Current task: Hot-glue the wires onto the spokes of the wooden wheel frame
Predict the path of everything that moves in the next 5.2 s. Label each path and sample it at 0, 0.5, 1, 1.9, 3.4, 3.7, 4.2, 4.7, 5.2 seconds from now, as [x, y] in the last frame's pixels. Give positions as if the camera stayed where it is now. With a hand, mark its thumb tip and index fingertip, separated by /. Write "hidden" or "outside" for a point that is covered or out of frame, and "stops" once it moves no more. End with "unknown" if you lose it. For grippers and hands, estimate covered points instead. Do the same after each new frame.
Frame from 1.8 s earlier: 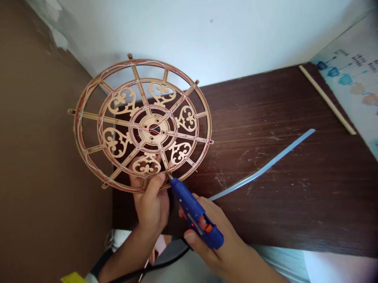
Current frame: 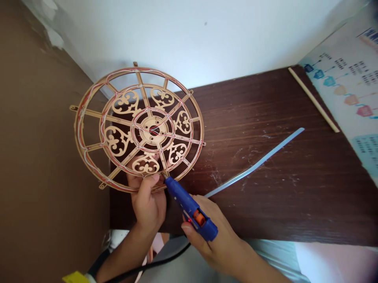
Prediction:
round wooden wheel frame with wires: [154, 130] [156, 134] [143, 138] [145, 146] [149, 139] stops
blue hot glue gun: [189, 208] [205, 219] [212, 214] [193, 216] [183, 212] [184, 211] [184, 210] [186, 209] [191, 210]
left hand: [156, 171]/[140, 155] [149, 167]/[140, 149] [121, 175]/[126, 166] [114, 181]/[129, 162] [157, 175]/[135, 158] stops
right hand: [184, 226]/[180, 212] [194, 247]/[181, 214] [198, 246]/[187, 200] [182, 259]/[175, 198] [172, 241]/[173, 217] [172, 236]/[176, 216] [173, 227]/[180, 221] [176, 223]/[182, 221] [181, 228]/[182, 220]

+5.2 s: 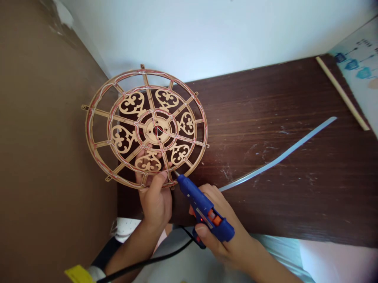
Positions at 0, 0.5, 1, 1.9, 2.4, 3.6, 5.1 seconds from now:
round wooden wheel frame with wires: [158, 130] [158, 130] [157, 131] [160, 131] [161, 131] [160, 130] [172, 134]
blue hot glue gun: [203, 208] [206, 211] [206, 212] [196, 209] [195, 208] [197, 206] [217, 206]
left hand: [166, 168]/[142, 149] [166, 170]/[142, 148] [163, 170]/[145, 149] [164, 172]/[146, 148] [165, 172]/[146, 148] [164, 172]/[144, 146] [219, 259]/[220, 237]
right hand: [195, 228]/[192, 217] [198, 236]/[191, 217] [199, 238]/[192, 218] [192, 236]/[189, 219] [189, 229]/[191, 220] [190, 219]/[191, 219] [227, 221]/[203, 210]

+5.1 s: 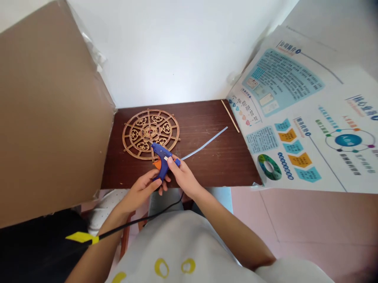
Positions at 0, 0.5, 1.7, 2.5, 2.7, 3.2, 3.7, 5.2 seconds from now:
blue hot glue gun: [165, 158] [146, 157] [141, 154] [148, 161] [147, 161] [147, 160] [151, 157] [146, 181]
translucent glue stick: [205, 145] [210, 148] [170, 165] [173, 168] [171, 168] [171, 168] [172, 165] [175, 183]
left hand: [162, 180]/[168, 180] [142, 156]/[152, 170] [146, 161]/[150, 164] [153, 170]/[157, 171] [153, 170]/[156, 172] [153, 168]/[157, 171] [156, 165]/[159, 169] [149, 188]/[151, 183]
right hand: [165, 158]/[160, 165] [185, 156]/[187, 160] [164, 167]/[165, 177] [164, 164]/[169, 181] [162, 161]/[169, 184] [164, 163]/[174, 179] [166, 159]/[173, 176] [168, 153]/[164, 151]

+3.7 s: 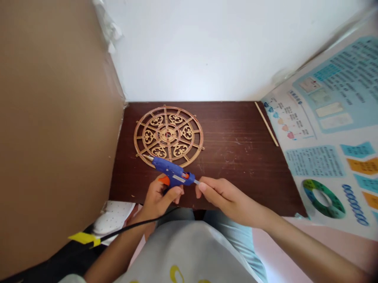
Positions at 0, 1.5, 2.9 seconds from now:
round wooden wheel frame with wires: [168, 135] [168, 135] [185, 126]
blue hot glue gun: [172, 172] [164, 200] [161, 197]
translucent glue stick: [197, 182] [190, 199] [183, 204]
left hand: [181, 186]/[181, 187] [168, 212]/[170, 203] [166, 206]/[167, 200]
right hand: [197, 183]/[201, 200] [191, 166]/[186, 162] [210, 153]/[206, 148]

